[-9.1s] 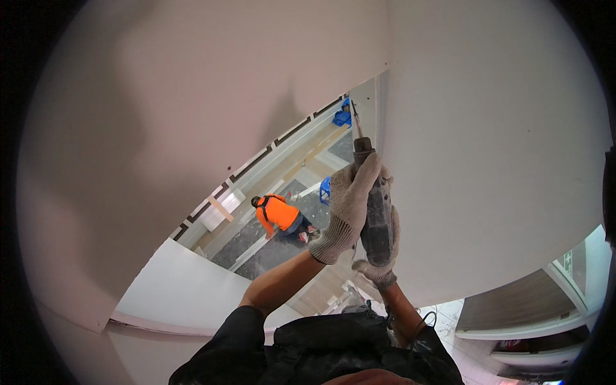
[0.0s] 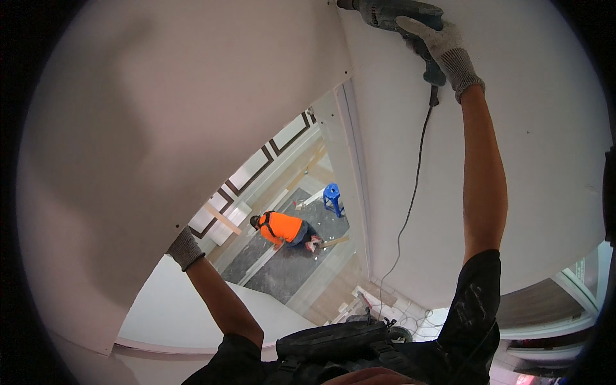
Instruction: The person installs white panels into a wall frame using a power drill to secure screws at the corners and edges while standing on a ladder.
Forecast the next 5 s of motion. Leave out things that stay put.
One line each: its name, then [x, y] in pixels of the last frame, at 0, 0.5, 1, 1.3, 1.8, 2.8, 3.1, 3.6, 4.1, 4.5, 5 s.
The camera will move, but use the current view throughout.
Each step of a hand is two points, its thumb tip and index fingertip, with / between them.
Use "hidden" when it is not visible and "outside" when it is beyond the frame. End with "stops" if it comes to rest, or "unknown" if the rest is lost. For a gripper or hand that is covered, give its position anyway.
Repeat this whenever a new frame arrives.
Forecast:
gray corded power drill: [399, 15] [405, 104] [332, 258] [296, 283] [259, 335] [262, 341] [265, 340] [288, 342] [298, 336] stops
right hand: [398, 24]/[409, 30] [414, 126]/[411, 115] [345, 270]/[341, 258] [305, 298]/[305, 287] [316, 347]/[319, 342] [384, 380]/[388, 382] [392, 374]/[392, 375] [322, 308]/[329, 294] [297, 293]/[297, 289] stops

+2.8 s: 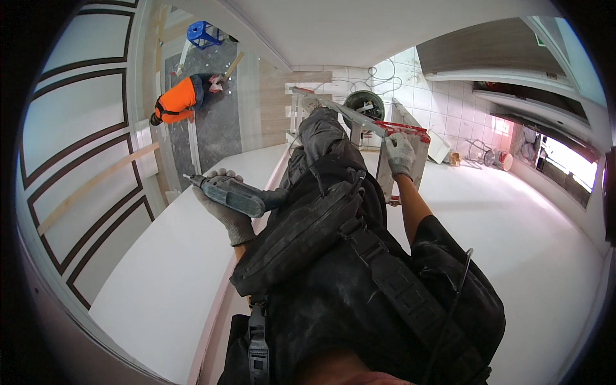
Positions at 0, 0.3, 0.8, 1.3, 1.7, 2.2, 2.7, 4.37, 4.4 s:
gray corded power drill: [234, 196] [234, 193] [253, 169] [258, 152] [254, 154] [250, 156] [253, 153] hidden hidden
left hand: [193, 189]/[213, 172] [193, 186]/[217, 171] [228, 144]/[253, 144] [241, 132]/[262, 135] [234, 134]/[256, 135] [230, 138]/[254, 134] [230, 134]/[255, 133] [133, 321]/[112, 309] [137, 328]/[117, 318]
right hand: [387, 138]/[392, 138] [391, 126]/[391, 128] [247, 91]/[243, 70] [203, 104]/[202, 101] [206, 102]/[204, 99] [199, 104]/[198, 103] [203, 109]/[195, 99] [164, 191]/[94, 42] unknown

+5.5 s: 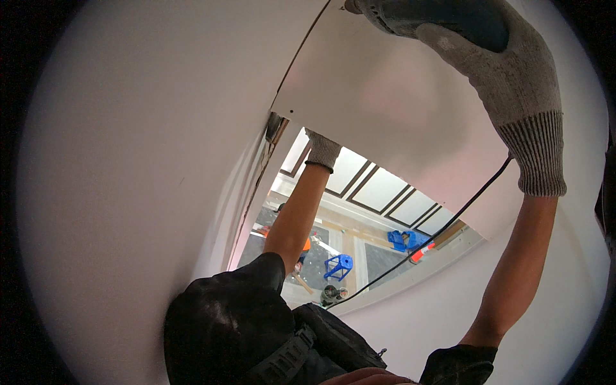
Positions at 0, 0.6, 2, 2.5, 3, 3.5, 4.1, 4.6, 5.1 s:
gray corded power drill: [433, 17] [414, 12] hidden hidden [520, 104] [431, 278] [337, 276] [340, 283] [336, 280]
left hand: [317, 95]/[331, 94] [316, 94]/[333, 90] [315, 99]/[336, 91] [315, 100]/[337, 92] [309, 97]/[331, 92] [343, 155]/[363, 163] [352, 244]/[356, 266] [355, 250]/[357, 274] [350, 247]/[352, 271]
right hand: [453, 54]/[480, 35] [459, 52]/[485, 29] [482, 77]/[507, 44] unknown

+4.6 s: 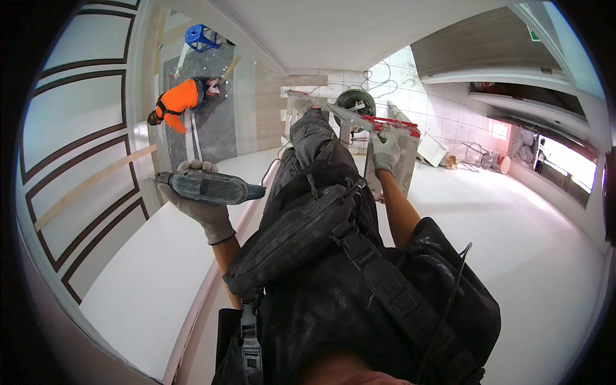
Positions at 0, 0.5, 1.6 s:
gray corded power drill: [210, 187] [207, 187] [225, 191]
left hand: [160, 189]/[188, 166] [160, 190]/[188, 167] [203, 175]/[218, 166]
right hand: [374, 136]/[380, 137] [380, 140]/[383, 141] [147, 165]/[156, 161]

